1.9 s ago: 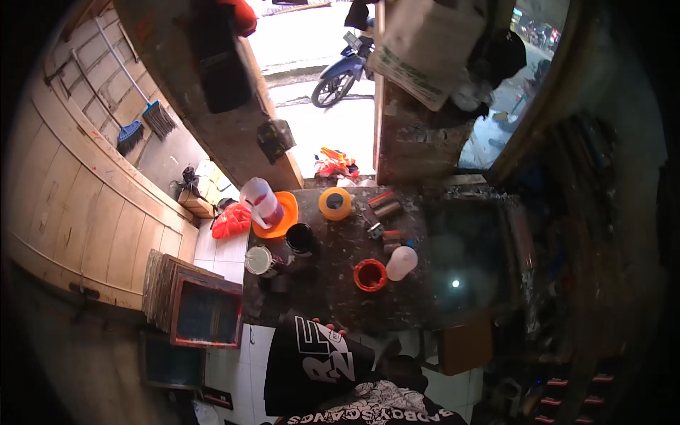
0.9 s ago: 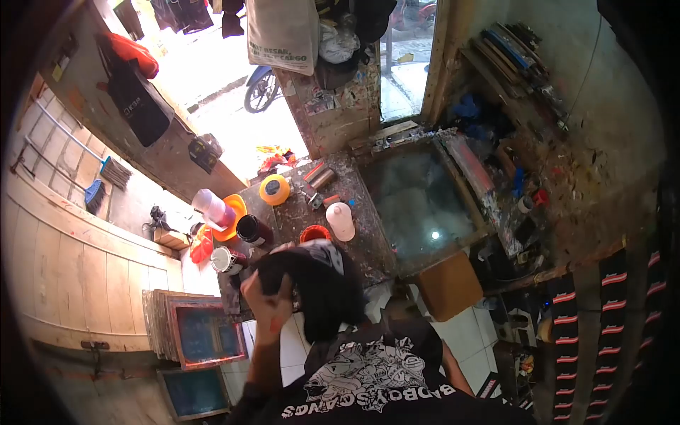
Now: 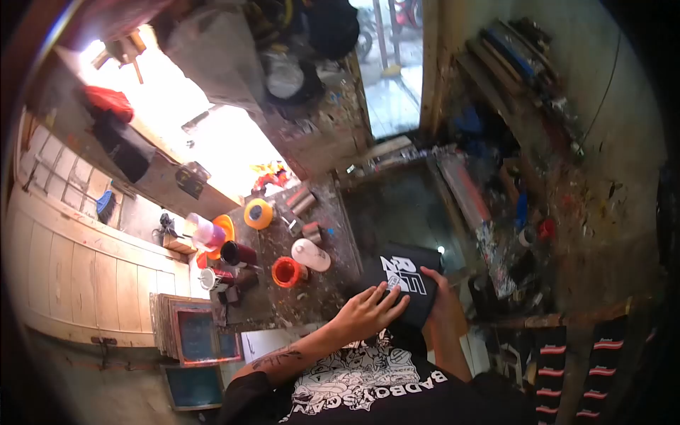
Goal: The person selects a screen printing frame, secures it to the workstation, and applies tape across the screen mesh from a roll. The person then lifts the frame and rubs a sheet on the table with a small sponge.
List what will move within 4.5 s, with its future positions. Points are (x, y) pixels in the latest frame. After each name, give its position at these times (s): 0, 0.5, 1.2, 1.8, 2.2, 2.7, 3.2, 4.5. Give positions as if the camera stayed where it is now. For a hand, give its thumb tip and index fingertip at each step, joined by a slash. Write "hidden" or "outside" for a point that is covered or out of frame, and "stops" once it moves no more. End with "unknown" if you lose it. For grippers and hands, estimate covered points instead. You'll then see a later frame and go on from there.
black fabric with white logo print: (402, 282) (403, 219) (378, 264) (295, 341) (274, 302) stops
red-edged wooden screen frame: (205, 335) (205, 335) (205, 335) (205, 335) (205, 335) (205, 335) (205, 335) (220, 339)
left hand: (383, 313)/(406, 294) (389, 261)/(404, 244) (367, 304)/(378, 288) (287, 350)/(288, 341) (276, 302)/(273, 297) (253, 311)/(249, 304) (209, 368)/(211, 370) (210, 371)/(198, 363)
right hand: (432, 259)/(409, 262) (417, 220)/(408, 221) (389, 266)/(384, 269) (306, 339)/(301, 338) (282, 295)/(281, 299) (303, 282)/(309, 284) (232, 330)/(238, 331) (194, 337)/(204, 337)

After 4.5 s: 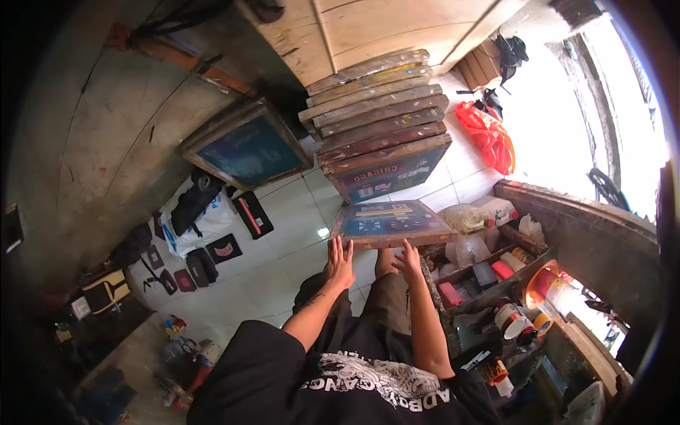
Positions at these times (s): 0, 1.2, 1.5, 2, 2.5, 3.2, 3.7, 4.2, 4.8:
screen frame with Chicago and Oasis designs: (388, 172) (423, 199) (411, 201) (376, 295) (317, 411) outside outside (455, 412) (473, 380)
red-edged wooden screen frame: (389, 223) (371, 219) (369, 204) (383, 200) (402, 196) stops
left hand: (349, 266)/(350, 237) (392, 206)/(391, 191) (334, 238)/(328, 216) unknown
right hand: (407, 238)/(405, 243) (391, 221)/(391, 227) (392, 201)/(396, 205) unknown

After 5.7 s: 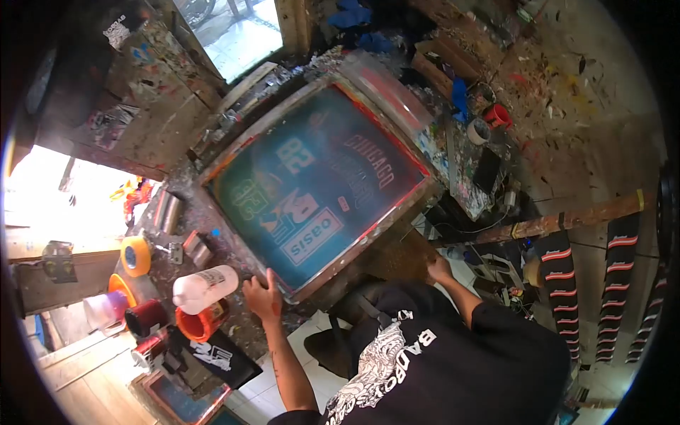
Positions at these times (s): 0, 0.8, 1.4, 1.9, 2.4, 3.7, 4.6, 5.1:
screen frame with Chicago and Oasis designs: (317, 186) (497, 309) stops
clear plastic water bottle: hidden (459, 260) (467, 262) (506, 261) (432, 335) outside outside outside
blue bottle cap: hidden (463, 258) (480, 265) (528, 265) (494, 321) hidden hidden hidden
wooden stool with brown seat: (404, 255) (417, 241) stops
left hand: (270, 272)/(261, 284) (250, 274)/(227, 283) (391, 249)/(382, 243) (500, 275)/(509, 235) (444, 357)/(442, 307) outside outside (490, 424)/outside
right hand: (426, 258)/(431, 257) (451, 264)/(463, 263) (474, 264)/(480, 260) (516, 269)/(527, 258) (500, 328)/(494, 345) (378, 278)/(380, 284) stops

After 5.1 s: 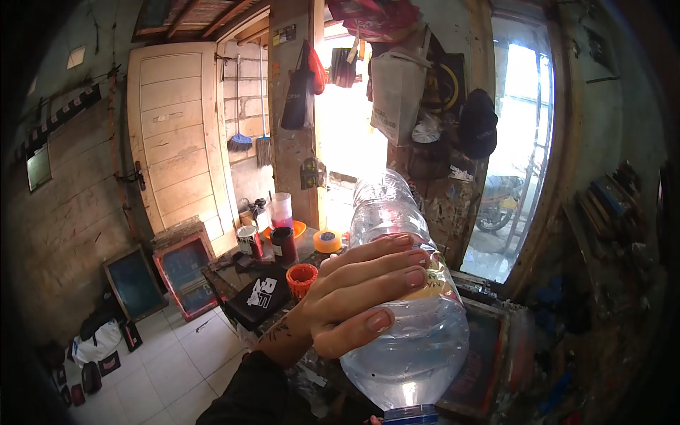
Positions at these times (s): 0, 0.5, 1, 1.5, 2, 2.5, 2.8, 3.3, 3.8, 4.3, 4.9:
clear plastic water bottle: (401, 295) (410, 293) (415, 294) (418, 290) (400, 296) (358, 379) (348, 412) outside outside outside outside
blue bottle cap: hidden hidden hidden hidden hidden (453, 402) (367, 409) outside hidden outside hidden
left hand: (415, 320)/(384, 312) (423, 321)/(393, 316) (422, 323)/(399, 315) (428, 319)/(402, 312) (410, 326)/(385, 314) (377, 395)/(359, 346) outside/(362, 382) outside/(465, 422) unknown
right hand: (373, 416)/(365, 422) (373, 416)/(366, 421) (374, 416)/(366, 422) (374, 416)/(366, 421) (373, 415)/(367, 418) (440, 413)/(443, 387) (374, 418)/(371, 392) outside unknown

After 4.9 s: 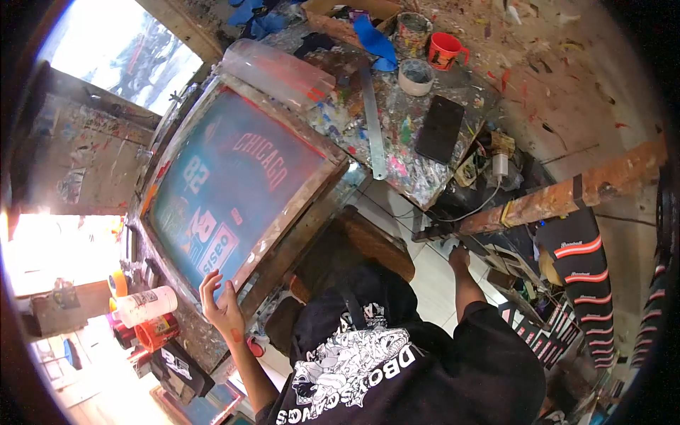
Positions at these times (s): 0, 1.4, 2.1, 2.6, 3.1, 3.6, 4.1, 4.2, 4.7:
screen frame with Chicago and Oasis designs: (232, 191) (232, 191) (232, 191) (224, 191) (221, 186) (215, 183) (219, 194) stops
wooden stool with brown seat: (367, 242) (318, 268) (305, 282) (305, 282) (305, 282) hidden hidden hidden hidden
left hand: (227, 283)/(220, 275) outside/(202, 417) (195, 293)/(177, 299) (193, 301)/(180, 298) (191, 292)/(177, 292) (193, 295)/(177, 293) (193, 303)/(179, 298) stops
right hand: (451, 247)/(458, 242) (401, 255)/(400, 251) (395, 254)/(402, 249) (313, 186)/(316, 153) (304, 174)/(308, 143) (305, 175)/(306, 142) (405, 252)/(414, 265) (426, 256)/(434, 265) (445, 252)/(453, 253)

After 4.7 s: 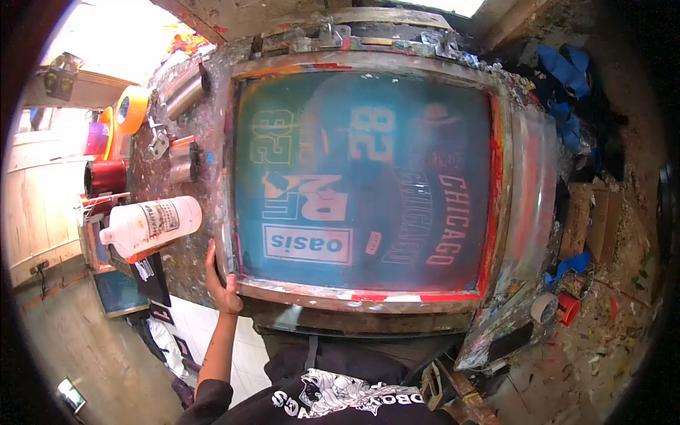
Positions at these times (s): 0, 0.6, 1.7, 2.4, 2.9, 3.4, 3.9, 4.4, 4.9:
small metal clamp: hidden hidden (132, 174) (155, 126) (382, 50) (380, 66) stops
left hand: (231, 274)/(213, 245) (240, 278)/(215, 246) (265, 298)/(213, 253) (263, 297)/(218, 246) (334, 152)/(318, 108) (373, 76)/(375, 42) (362, 60)/(373, 44) (367, 74)/(375, 44) (368, 72)/(376, 44)
right hand: (422, 363)/(424, 366) (403, 339)/(411, 332) (341, 286)/(358, 256) (149, 114)/(162, 110) (374, 37)/(388, 43) (403, 37)/(417, 43) (449, 36)/(455, 44) outside/(426, 6) outside/(370, 2)

